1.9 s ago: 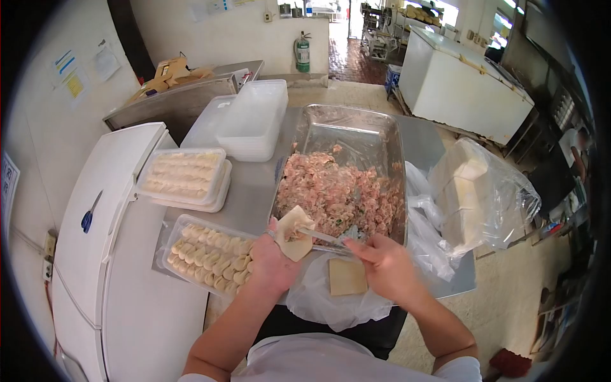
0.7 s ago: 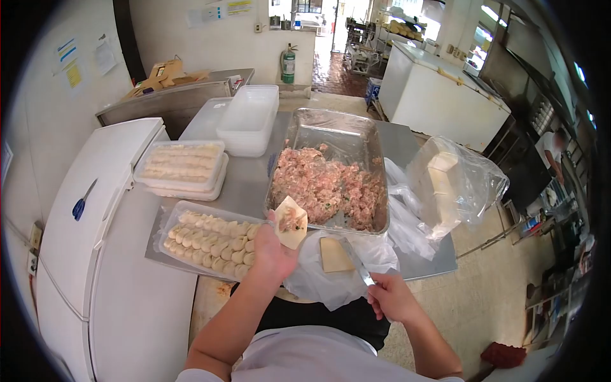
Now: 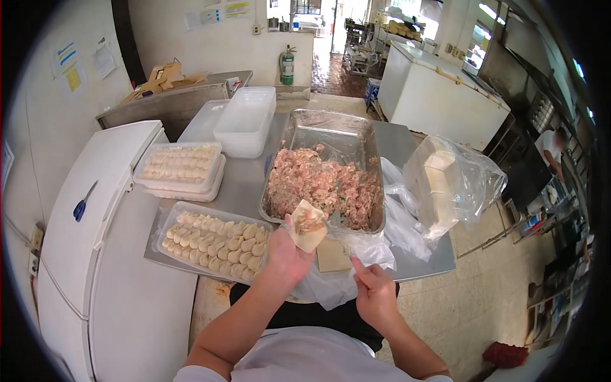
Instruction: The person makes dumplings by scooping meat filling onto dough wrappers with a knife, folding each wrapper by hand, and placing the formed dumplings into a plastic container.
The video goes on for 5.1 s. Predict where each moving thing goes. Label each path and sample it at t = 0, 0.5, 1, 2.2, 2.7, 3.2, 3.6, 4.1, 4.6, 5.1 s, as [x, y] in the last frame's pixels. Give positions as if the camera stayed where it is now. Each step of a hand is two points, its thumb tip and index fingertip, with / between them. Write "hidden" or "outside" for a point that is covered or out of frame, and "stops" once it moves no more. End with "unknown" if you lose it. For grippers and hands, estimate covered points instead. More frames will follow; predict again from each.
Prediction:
flat metal knife: [351, 256] [332, 249] [335, 259] [327, 228] [331, 233] [340, 239] [358, 234] [408, 272] [453, 271] [425, 284]
square dough wrapper: [307, 226] [313, 228] [309, 227] [295, 268] [207, 225] hidden hidden hidden hidden hidden
left hand: [286, 217]/[308, 210] [289, 218]/[312, 213] [307, 246]/[308, 235] [317, 276]/[308, 272] [221, 219]/[213, 234] [230, 233]/[215, 239] [229, 230]/[217, 234] [298, 247]/[291, 243] [330, 260]/[325, 254] [344, 262]/[342, 257]
right hand: [359, 278]/[352, 259] [357, 277]/[344, 257] [344, 274]/[337, 257] [315, 260]/[311, 258] [319, 265]/[318, 268] [327, 269]/[325, 270] [352, 247]/[340, 252] [424, 250]/[406, 267] [463, 265]/[459, 272] [428, 279]/[415, 289]

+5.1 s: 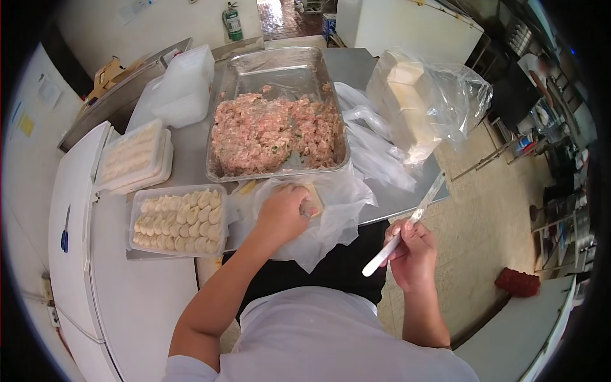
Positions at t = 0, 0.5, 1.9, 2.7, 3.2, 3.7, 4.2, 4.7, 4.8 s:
flat metal knife: [409, 224] [400, 214] [333, 159] [313, 155] [307, 161] [269, 157] [269, 167] [267, 177] [264, 180]
square dough wrapper: [311, 199] [312, 198] [225, 193] [228, 192] [226, 194] [260, 167] [252, 162] [250, 160] [246, 171]
left hand: [309, 209]/[306, 204] [314, 206]/[309, 203] [192, 186]/[210, 175] [190, 169]/[212, 158] [188, 171]/[215, 159] [220, 155]/[241, 144] [215, 153]/[232, 143] [212, 167]/[228, 157] [233, 190]/[234, 178]
right hand: [411, 218]/[397, 233] [397, 213]/[384, 225] [343, 181]/[341, 175] [337, 151]/[334, 150] [330, 156]/[324, 156] [304, 170]/[284, 155] [307, 178]/[280, 163] [287, 192]/[274, 178] [285, 197]/[268, 184]

